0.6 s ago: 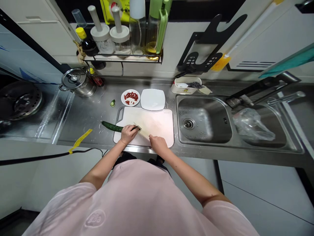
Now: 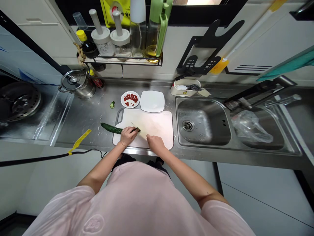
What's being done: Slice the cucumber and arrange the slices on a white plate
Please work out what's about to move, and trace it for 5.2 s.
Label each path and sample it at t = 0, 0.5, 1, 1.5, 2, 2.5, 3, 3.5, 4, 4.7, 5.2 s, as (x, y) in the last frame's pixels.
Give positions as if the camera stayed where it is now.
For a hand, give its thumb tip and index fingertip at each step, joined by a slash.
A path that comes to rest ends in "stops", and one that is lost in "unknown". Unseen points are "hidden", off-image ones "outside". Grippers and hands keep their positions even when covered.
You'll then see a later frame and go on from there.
right hand: (150, 140)/(149, 140) (145, 135)/(145, 135) (149, 139)/(148, 139) (149, 139)/(147, 139) (146, 136)/(144, 136) (147, 137)/(146, 137) (149, 139)/(148, 139) (146, 135)/(144, 134) (148, 138)/(147, 138) (146, 134)/(144, 134) (148, 138)/(147, 138)

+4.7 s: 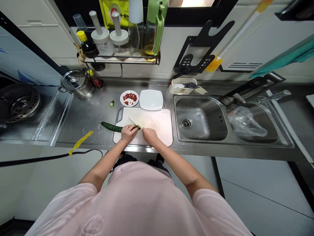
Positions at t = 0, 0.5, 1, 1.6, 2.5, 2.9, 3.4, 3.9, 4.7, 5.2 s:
kitchen knife: (139, 127) (141, 129) (139, 128) (142, 130) (144, 130) (147, 127) (147, 129) (147, 129) (149, 129) (150, 128)
thin cucumber slice: hidden hidden hidden hidden hidden (143, 123) (142, 124) (141, 120) (126, 110) (126, 110)
left hand: (137, 131)/(139, 129) (137, 131)/(139, 128) (137, 131)/(139, 129) (137, 129)/(138, 127) (137, 128)/(137, 126) (135, 121)/(134, 118) (141, 124)/(142, 123) (140, 120)/(140, 119) (124, 111)/(124, 109) (123, 111)/(125, 110)
right hand: (146, 132)/(144, 132) (148, 135)/(147, 135) (146, 133)/(145, 133) (149, 135)/(147, 135) (151, 136)/(151, 136) (154, 131)/(153, 129) (154, 130)/(152, 126) (154, 131)/(153, 128) (158, 132)/(157, 129) (158, 132)/(158, 129)

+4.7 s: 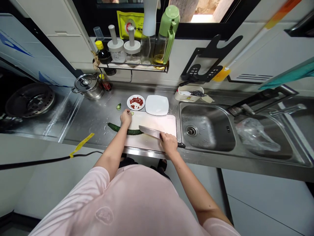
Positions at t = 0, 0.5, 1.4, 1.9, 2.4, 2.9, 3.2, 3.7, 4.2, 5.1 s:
kitchen knife: (154, 133) (154, 132) (150, 130) (147, 133) (146, 135) (146, 135) (144, 133) stops
left hand: (130, 114)/(130, 112) (129, 114)/(130, 113) (142, 132)/(142, 131) (142, 133)/(143, 131) (141, 134)/(142, 133) stops
right hand: (162, 137)/(161, 134) (163, 137)/(162, 134) (154, 136)/(155, 137) (152, 138)/(153, 139) (153, 143)/(152, 142) (154, 143)/(152, 142) (152, 141)/(150, 140) (151, 141)/(150, 141) (151, 141)/(150, 141) (150, 139)/(148, 139)

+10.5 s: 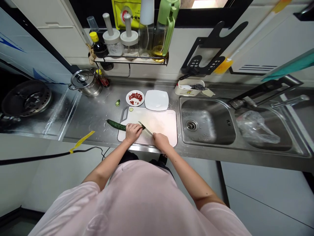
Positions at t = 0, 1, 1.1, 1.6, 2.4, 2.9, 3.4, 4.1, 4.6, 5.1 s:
kitchen knife: (148, 130) (152, 131) (152, 130) (153, 128) (154, 128) (156, 125) (151, 126) (147, 130) stops
thin cucumber slice: (144, 126) (149, 125) (149, 125) (133, 111) stops
left hand: (141, 129)/(142, 127) (149, 127)/(149, 124) (148, 126)/(148, 125) (132, 112)/(131, 110) (131, 110)/(131, 109) (135, 119)/(136, 117) (141, 128)/(142, 127) (141, 129)/(142, 129) stops
right hand: (154, 137)/(154, 137) (153, 135)/(153, 129) (154, 135)/(154, 129) (159, 135)/(160, 131) (160, 135)/(160, 132) (160, 133)/(160, 131) (156, 132)/(157, 133) (151, 136)/(152, 136) (152, 138)/(152, 138) (152, 140)/(152, 139)

